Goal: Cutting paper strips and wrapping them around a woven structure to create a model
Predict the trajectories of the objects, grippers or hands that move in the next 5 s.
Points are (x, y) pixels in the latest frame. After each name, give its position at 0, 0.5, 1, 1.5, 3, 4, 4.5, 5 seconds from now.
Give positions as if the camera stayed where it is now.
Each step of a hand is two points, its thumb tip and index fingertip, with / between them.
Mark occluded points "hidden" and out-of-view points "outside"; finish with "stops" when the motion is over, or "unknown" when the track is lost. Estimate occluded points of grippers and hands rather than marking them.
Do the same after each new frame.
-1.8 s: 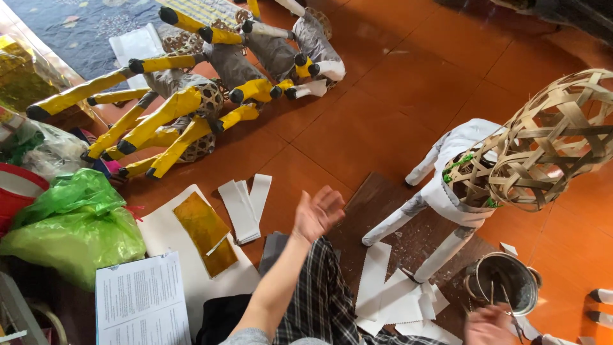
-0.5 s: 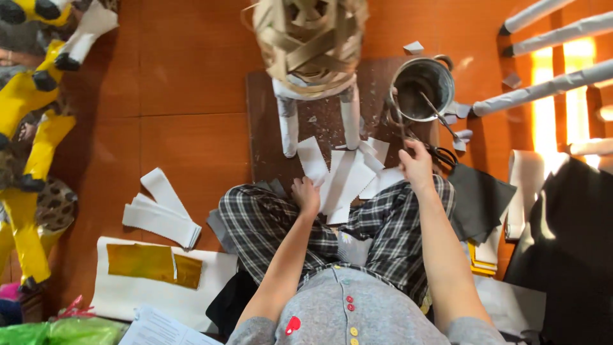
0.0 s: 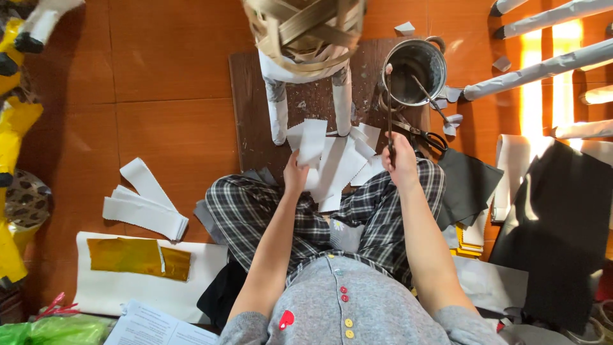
thin glue stick: (390, 115) (322, 145) (325, 184) (323, 203) (410, 103) stops
white paper strip: (312, 143) (309, 144) (310, 147) (313, 143) (320, 145) (284, 59) (281, 53) (286, 57)
left hand: (308, 167)/(298, 151) (313, 162)/(299, 156) (311, 172)/(311, 172) (307, 166)/(309, 169) (284, 164)/(276, 152) outside outside outside
right hand: (397, 136)/(386, 134) (337, 168)/(328, 158) (340, 208)/(334, 198) (341, 231)/(334, 219) (373, 133)/(371, 131) outside/(342, 6) outside outside

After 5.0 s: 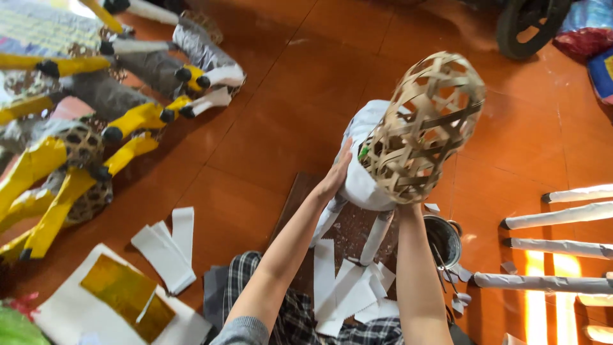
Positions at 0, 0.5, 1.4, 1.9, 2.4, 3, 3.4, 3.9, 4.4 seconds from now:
thin glue stick: (441, 264) (441, 264) (441, 264) (441, 264) (441, 264) (441, 264) (441, 264) (429, 258) (410, 260)
left hand: (351, 152)/(352, 139) (295, 215)/(292, 206) (317, 294)/(317, 288) (311, 295)/(314, 294) (312, 294)/(307, 287) (318, 293)/(309, 292) (318, 296)/(320, 295) (324, 280)/(324, 262) (324, 282)/(323, 281)
right hand: (395, 155)/(409, 147) (392, 250)/(401, 242) (328, 313)/(334, 292) (312, 323)/(313, 295) (314, 326)/(319, 295) (326, 311)/(333, 289) (317, 338)/(325, 313) (425, 268)/(427, 261) (402, 283)/(405, 274)

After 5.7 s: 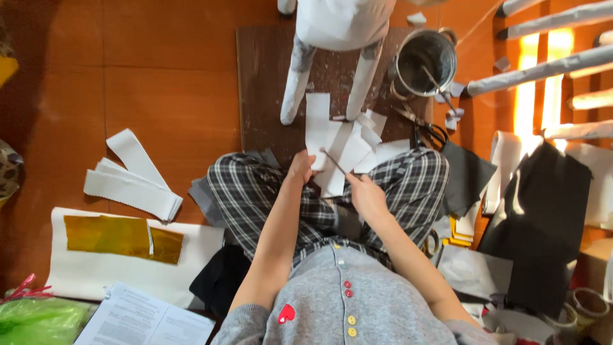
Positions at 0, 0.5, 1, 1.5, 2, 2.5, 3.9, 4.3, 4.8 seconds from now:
thin glue stick: (337, 165) (327, 180) (326, 121) (347, 134) (411, 91) (423, 90) stops
white paper strip: (317, 128) (318, 124) (316, 129) (314, 129) (315, 126) (334, 131) (340, 143) (344, 140) (359, 106)
left hand: (315, 154)/(312, 147) (313, 140)/(314, 139) (310, 149)/(308, 151) (308, 166)/(314, 151) (311, 156)/(312, 158) (327, 133)/(326, 127) (339, 157)/(329, 143) (343, 163)/(337, 135) (292, 124)/(294, 112)
right hand: (350, 188)/(344, 174) (344, 212)/(337, 197) (336, 152)/(335, 133) (357, 163)/(356, 149) (419, 108)/(426, 89) (339, 158)/(350, 124) (350, 149)/(350, 145) (355, 145)/(357, 142) (434, 89)/(435, 90)

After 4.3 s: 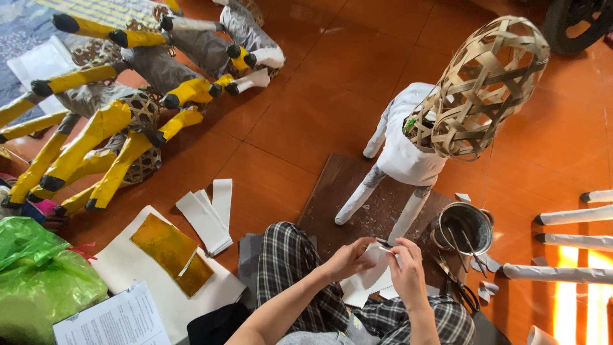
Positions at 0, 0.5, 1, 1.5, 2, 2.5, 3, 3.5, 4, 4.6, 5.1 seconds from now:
woven bamboo animal model partly covered in white paper: (431, 129) (431, 129) (431, 129) (431, 129) (431, 129) (431, 129) (431, 129) (415, 153) (428, 138) (496, 210) (432, 143)
white paper strip: (380, 249) (400, 221) (400, 146) (387, 148) (388, 149) (389, 158) (386, 172) (386, 172) (412, 147) (556, 232) (426, 143)
left hand: (373, 266)/(376, 242) (349, 215)/(354, 208) (369, 128)/(373, 131) (387, 116)/(389, 123) (379, 119)/(390, 111) (395, 124)/(403, 118) (329, 216)/(334, 216) (348, 218)/(337, 194) (351, 210)/(356, 185) (313, 161)/(317, 145) (349, 182)/(361, 187)
right hand: (388, 255)/(390, 254) (455, 228)/(456, 229) (478, 165)/(470, 168) (446, 149)/(446, 146) (462, 149)/(471, 133) (453, 154)/(452, 133) (376, 252)/(369, 253) (397, 213)/(421, 192) (408, 196)/(409, 176) (428, 228)/(434, 201) (421, 206)/(418, 188)

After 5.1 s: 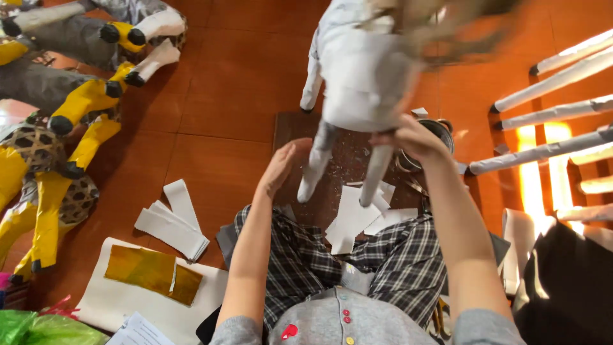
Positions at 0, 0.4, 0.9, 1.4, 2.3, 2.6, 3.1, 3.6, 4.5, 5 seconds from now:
woven bamboo animal model partly covered in white paper: (369, 72) (359, 96) (355, 96) (356, 105) stops
thin glue stick: (426, 163) (426, 163) (426, 163) (426, 163) (410, 170) (406, 173) (380, 221) (329, 185) (346, 217) (343, 193)
white paper strip: (364, 72) (338, 114) (338, 115) (348, 113) stops
white paper strip: (347, 211) (347, 211) (347, 211) (347, 211) (342, 207) (339, 203) (329, 192) (328, 194) (328, 197) (332, 207)
left hand: (296, 145)/(313, 145) (320, 160)/(316, 136) (319, 159)/(315, 135) (317, 167)/(297, 138) (331, 217)/(327, 214) (328, 215)/(326, 213) (320, 199)/(322, 200) (333, 216)/(331, 219) (329, 224)/(329, 222) (331, 234)/(326, 232)
right hand: (380, 143)/(373, 124) (358, 142)/(357, 116) (357, 137)/(356, 128) (363, 165)/(372, 131) (406, 196)/(407, 187) (409, 194)/(397, 194) (385, 229)/(381, 229) (346, 218)/(340, 199) (363, 254)/(357, 233) (352, 218)/(347, 206)

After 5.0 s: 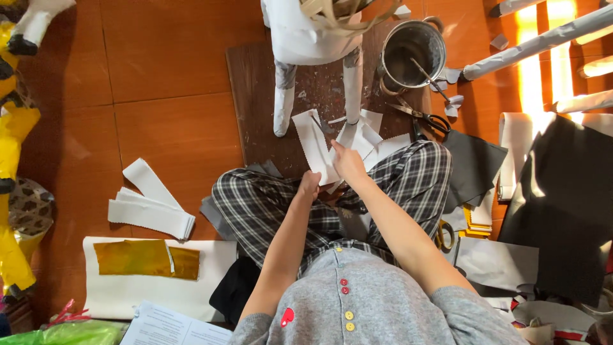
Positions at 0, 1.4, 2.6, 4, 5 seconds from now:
thin glue stick: (322, 130) (415, 87) stops
left hand: (318, 174)/(314, 173) (310, 169)/(306, 158) (327, 174)/(324, 180) (312, 165)/(313, 169) (315, 154)/(316, 154)
right hand: (337, 156)/(330, 143) (347, 177)/(346, 155) (329, 179)/(328, 171) (329, 175)/(323, 165) (323, 154)/(322, 142)

